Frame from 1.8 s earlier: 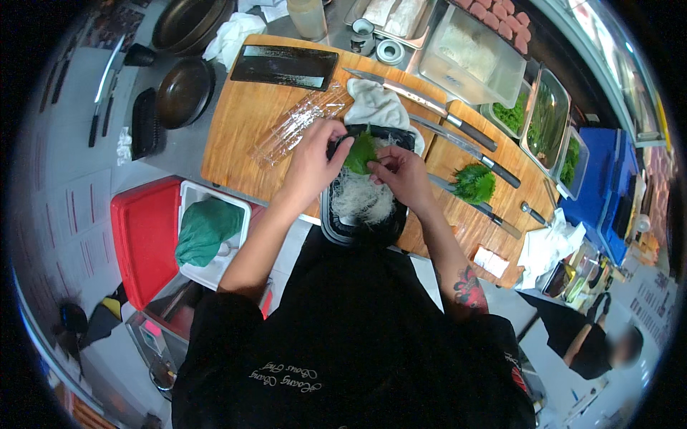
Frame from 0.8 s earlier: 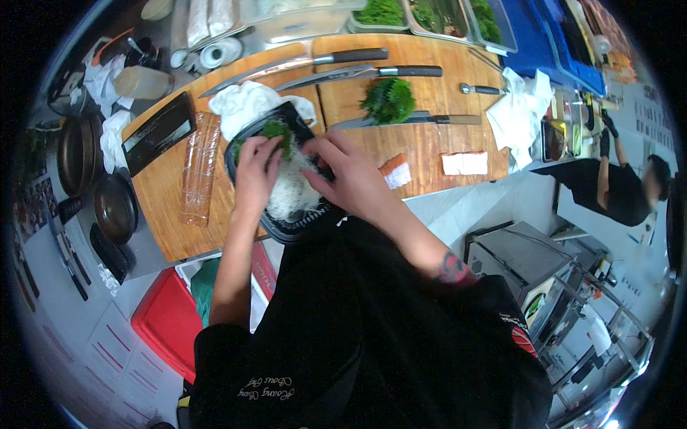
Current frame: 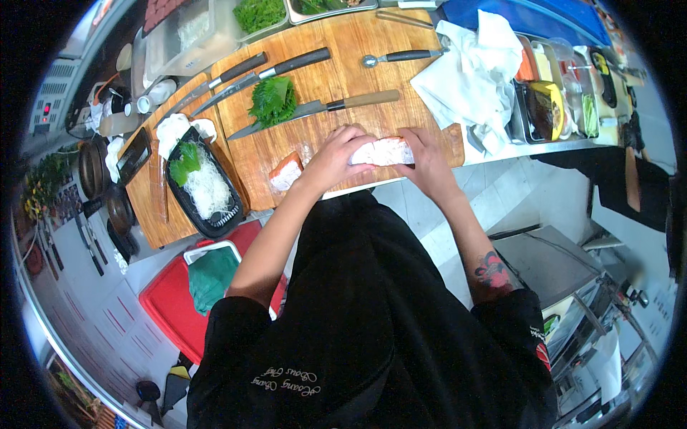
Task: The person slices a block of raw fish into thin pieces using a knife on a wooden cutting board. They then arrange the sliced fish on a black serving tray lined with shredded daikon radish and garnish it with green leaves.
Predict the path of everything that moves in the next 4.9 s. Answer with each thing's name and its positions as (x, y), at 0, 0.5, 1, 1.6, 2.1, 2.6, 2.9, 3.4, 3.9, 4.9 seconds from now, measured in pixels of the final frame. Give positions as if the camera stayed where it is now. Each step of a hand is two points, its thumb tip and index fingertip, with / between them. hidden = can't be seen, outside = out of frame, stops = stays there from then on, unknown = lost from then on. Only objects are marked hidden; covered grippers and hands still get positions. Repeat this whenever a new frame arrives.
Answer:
long row of sliced salmon: (382, 152) (396, 151) (402, 152) (384, 151) (377, 153) (377, 152) (377, 152) (381, 152) (373, 153) (382, 159)
left hand: (369, 170)/(374, 137) (392, 167)/(397, 136) (395, 167)/(406, 137) (376, 168)/(378, 136) (358, 173)/(366, 141) (345, 159)/(353, 142) (349, 159)/(351, 141) (368, 162)/(366, 142) (366, 164)/(367, 140) (372, 168)/(371, 156)
right hand: (401, 163)/(405, 130) (402, 167)/(409, 140) (403, 169)/(412, 142) (391, 166)/(397, 136) (393, 166)/(402, 133) (406, 151)/(402, 136) (403, 149)/(400, 138) (396, 154)/(392, 140) (386, 162)/(381, 143) (385, 163)/(383, 150)

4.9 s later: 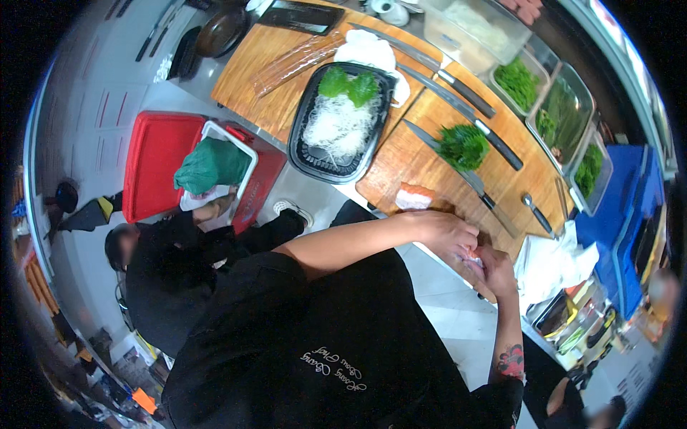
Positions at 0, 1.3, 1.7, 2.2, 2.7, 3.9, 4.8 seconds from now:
long row of sliced salmon: (472, 258) (334, 94) (308, 111) stops
stainless steel fridge door: hidden hidden (266, 150) (265, 166) (247, 210) (239, 184) (236, 185)
left hand: (461, 256)/(467, 247) (311, 102)/(319, 74) (268, 171)/(272, 165) (278, 180)/(267, 178) (223, 215)/(216, 212) (226, 191)/(215, 186) (224, 194)/(213, 188)
right hand: (466, 259)/(474, 250) (365, 123)/(371, 91) (344, 209)/(355, 183) (332, 210)/(330, 196) (357, 140)/(355, 140) (358, 138)/(358, 138) (350, 137)/(351, 136)

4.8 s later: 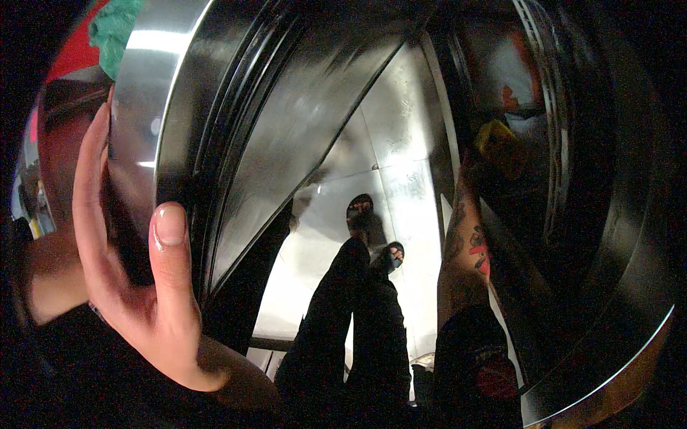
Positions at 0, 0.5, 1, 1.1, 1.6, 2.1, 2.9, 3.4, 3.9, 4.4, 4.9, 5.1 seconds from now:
stainless steel fridge door: (225, 129) outside (382, 76) (441, 77) stops
yellow margarine tub: (499, 148) (483, 173) outside outside outside (81, 312) (60, 268) stops
white plastic lid: hidden hidden (56, 275) (56, 275) (56, 275) (56, 275) (56, 275) (51, 281) (102, 297) (103, 269) (92, 222) (94, 159)
shallow steel tray: hidden hidden (62, 288) (62, 288) (62, 288) (62, 288) (68, 264) (70, 287) (111, 317) (111, 289) (92, 233) hidden
left hand: (143, 200)/(103, 124) (250, 155)/(140, 91) (367, 285)/(359, 249) (356, 330)/(361, 311) (169, 382)/(167, 371) (135, 339)/(135, 332) (80, 261)/(83, 261) (82, 289)/(83, 285) (110, 313)/(112, 307) (112, 289)/(113, 284) (97, 250)/(97, 244) (107, 278)/(107, 271)
right hand: (477, 151)/(471, 144) (465, 197)/(459, 181) outside outside outside (87, 311)/(87, 305) (64, 271)/(67, 263) (52, 282)/(53, 273) (109, 311)/(113, 309) (108, 279)/(115, 273) (91, 231)/(90, 220) unknown

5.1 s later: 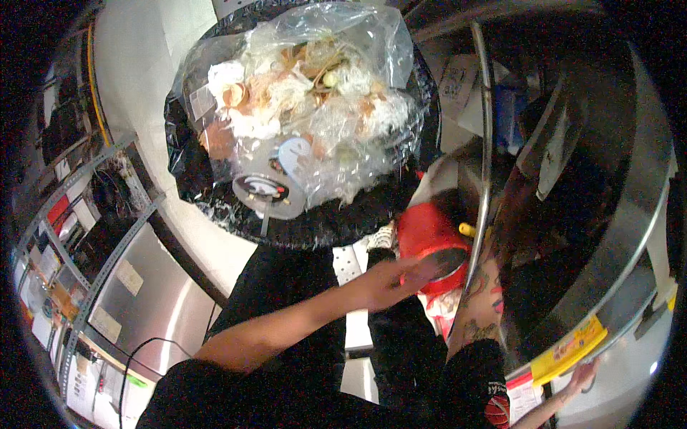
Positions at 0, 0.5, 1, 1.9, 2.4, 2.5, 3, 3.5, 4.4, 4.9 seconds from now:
stainless steel fridge door: (437, 372) (437, 372) (437, 372) (437, 372) (432, 372) (432, 373) (439, 374) (420, 374) hidden hidden
stainless steel fridge door: (386, 398) (386, 398) (386, 398) (386, 398) (386, 398) (386, 398) (383, 402) (338, 387) (336, 377) (336, 377)
left hand: (421, 284)/(432, 269) (324, 301)/(332, 290) (284, 348)/(284, 344) (403, 379)/(403, 375) (427, 397)/(433, 390) (423, 399)/(431, 390) (425, 397)/(442, 392) (422, 406)/(434, 400) (355, 345)/(353, 341) (349, 343)/(346, 339)
right hand: (598, 343)/(599, 333) (524, 182)/(534, 168) (313, 299)/(319, 286) (398, 388)/(397, 384) (403, 384)/(401, 386) (404, 388)/(404, 389) (390, 405)/(397, 400) (349, 396)/(350, 386) (390, 357)/(391, 354) (392, 351)/(392, 352)

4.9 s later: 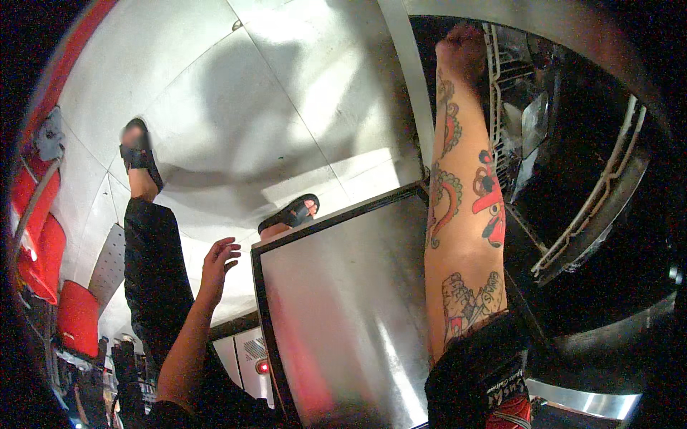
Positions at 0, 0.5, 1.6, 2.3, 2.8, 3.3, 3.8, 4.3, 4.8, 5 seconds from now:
plastic-wrapped tray of seafood: hidden hidden hidden (454, 97) (158, 247) hidden hidden hidden hidden hidden
left hand: (231, 247)/(236, 240) (229, 252)/(233, 245) (238, 250)/(242, 243) (227, 261)/(232, 252) (96, 285)/(102, 268) unknown
right hand: (456, 32)/(464, 31) (477, 30)/(471, 27) (484, 71)/(475, 67) (431, 130)/(423, 126) (283, 305)/(277, 318) unknown

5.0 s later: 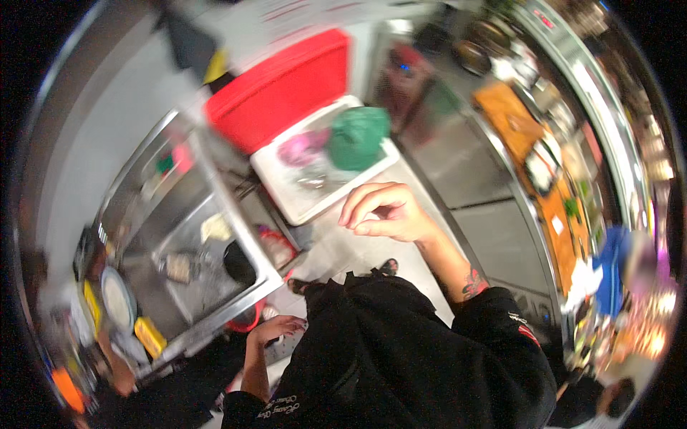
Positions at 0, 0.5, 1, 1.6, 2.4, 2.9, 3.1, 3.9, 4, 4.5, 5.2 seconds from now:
green shiso leaf: hidden hidden hidden hidden (549, 167) (529, 155) (528, 154) (529, 155) (531, 155) (542, 154) (544, 154)
left hand: (296, 327)/(304, 323) (397, 230)/(401, 224) (519, 148)/(526, 137) (517, 149)/(525, 140) (542, 172)/(539, 170) (522, 156)/(525, 151) (520, 162)/(524, 164) (520, 161)/(524, 160) (523, 161)/(525, 160) (535, 156)/(536, 155) (557, 206)/(558, 204)
right hand: (352, 232)/(352, 226) (468, 246)/(468, 235) (525, 261)/(528, 258) (568, 214)/(570, 214) (552, 171)/(550, 170) (527, 165)/(526, 165) (527, 164)/(525, 162) (536, 185)/(535, 181) (534, 186)/(533, 181) (568, 215)/(569, 214) (567, 214)/(568, 213)

